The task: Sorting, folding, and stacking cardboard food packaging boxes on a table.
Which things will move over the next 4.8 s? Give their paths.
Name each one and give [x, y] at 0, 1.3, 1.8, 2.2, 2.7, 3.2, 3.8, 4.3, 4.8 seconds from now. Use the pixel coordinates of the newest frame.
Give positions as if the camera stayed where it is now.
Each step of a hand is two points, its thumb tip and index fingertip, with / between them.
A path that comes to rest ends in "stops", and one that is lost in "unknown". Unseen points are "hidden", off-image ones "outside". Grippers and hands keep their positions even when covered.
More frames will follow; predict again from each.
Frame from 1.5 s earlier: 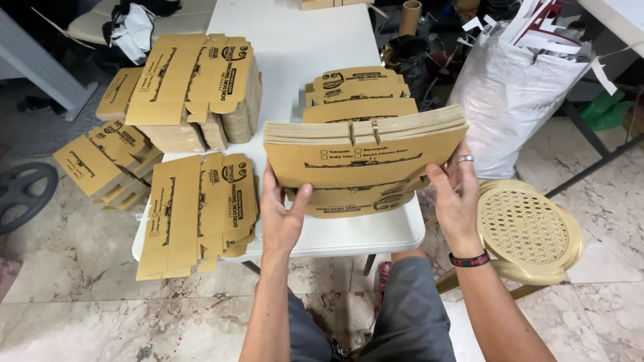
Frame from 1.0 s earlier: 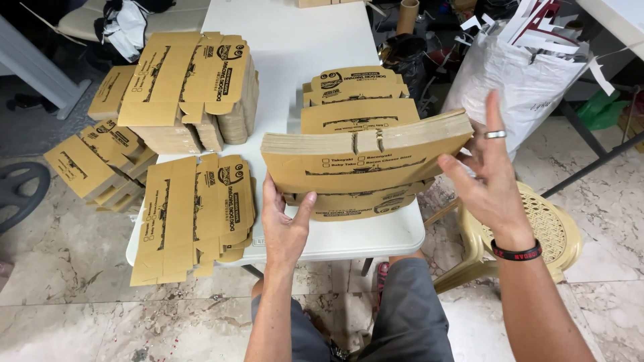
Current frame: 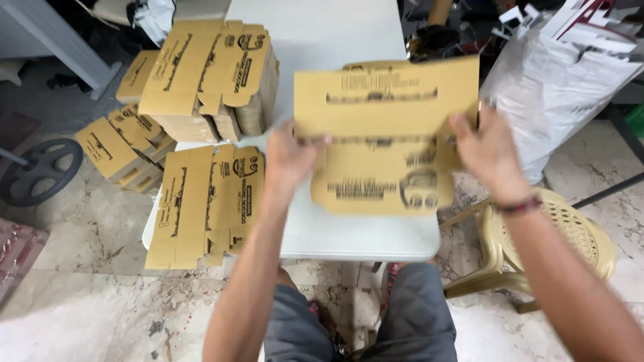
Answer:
bundle of flat brown printed box blanks: [384, 136] hidden [400, 87] [376, 89] stops
right hand: [445, 120]/[453, 126] [400, 136]/[410, 150] [389, 141]/[397, 153] [346, 157]/[338, 157] [233, 66]/[250, 65] [239, 69]/[260, 61] [236, 69]/[252, 60] [235, 43]/[244, 45] [220, 36]/[226, 49]

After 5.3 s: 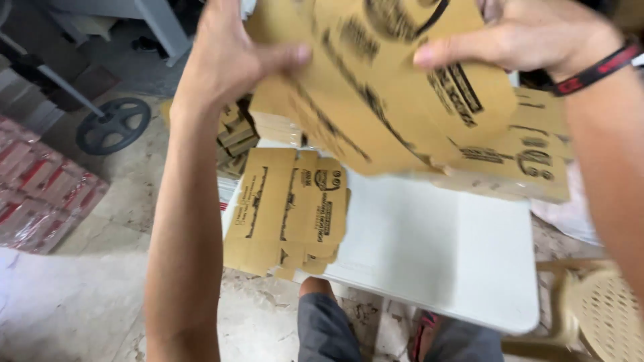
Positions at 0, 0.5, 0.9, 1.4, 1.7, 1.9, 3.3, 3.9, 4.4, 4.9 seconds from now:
bundle of flat brown printed box blanks: [377, 80] [459, 228] [460, 224] [468, 224] [472, 221] [474, 228] outside outside outside outside
right hand: [415, 64]/[417, 58] [482, 245]/[499, 209] [486, 251]/[521, 211] [469, 250]/[506, 215] [470, 249]/[450, 170] [471, 258]/[531, 246] [347, 360]/[373, 348] outside outside/[353, 353] outside

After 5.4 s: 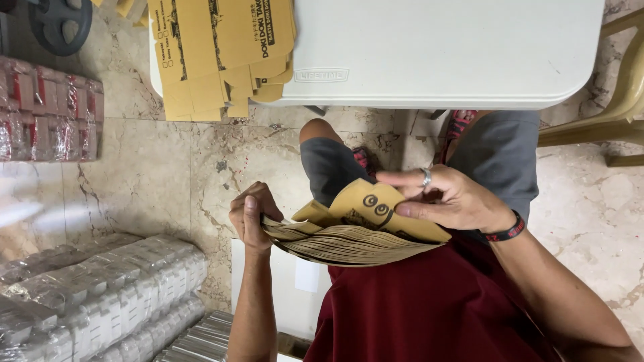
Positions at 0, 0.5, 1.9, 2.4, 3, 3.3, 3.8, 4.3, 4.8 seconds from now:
right hand: [402, 213]/[377, 182] [397, 245]/[375, 217] [401, 232]/[370, 203] [395, 244]/[369, 214] [391, 251]/[370, 220] [392, 248]/[371, 219] [387, 256]/[361, 221] [388, 249]/[368, 217] [392, 264]/[366, 208]

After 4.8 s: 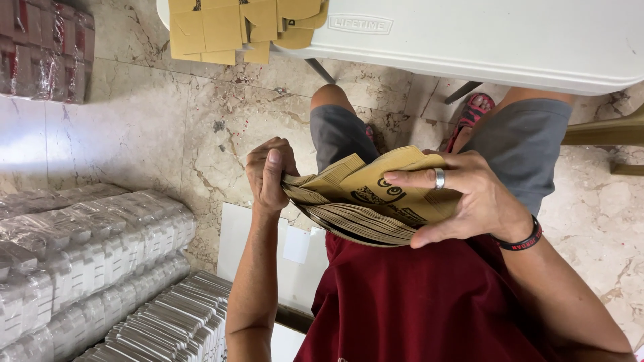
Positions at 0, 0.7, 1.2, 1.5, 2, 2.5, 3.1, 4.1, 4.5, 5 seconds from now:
left hand: [275, 151]/[294, 182] [276, 151]/[284, 182] [278, 149]/[284, 179] [278, 150]/[288, 180] [281, 149]/[291, 179] [281, 151]/[288, 179] [283, 151]/[290, 179] [287, 149]/[290, 176] stops
right hand: [415, 241]/[395, 179] [401, 182]/[395, 170] [395, 229]/[383, 176] [397, 224]/[384, 176] [400, 180]/[374, 177] [391, 233]/[376, 176] [394, 178]/[371, 174] [389, 188]/[368, 176] [384, 234]/[369, 178] [378, 181]/[364, 181]

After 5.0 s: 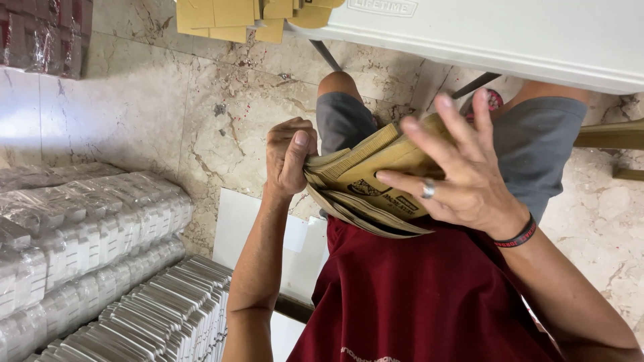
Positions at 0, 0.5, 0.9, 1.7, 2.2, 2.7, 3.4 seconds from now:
bundle of flat brown printed box blanks: [374, 179] [374, 180] [374, 181] [372, 179] [374, 179] [374, 178] [369, 193]
left hand: [301, 133]/[301, 163] [303, 133]/[302, 162] [303, 133]/[306, 162] [305, 132]/[304, 160] [308, 129]/[311, 160] [310, 131]/[315, 160] [333, 139]/[328, 162]
right hand: [391, 172]/[378, 172] [390, 224]/[380, 174] [389, 178]/[386, 160] [378, 231]/[373, 178] [390, 197]/[367, 186] [377, 226]/[365, 184] [390, 199]/[402, 106]

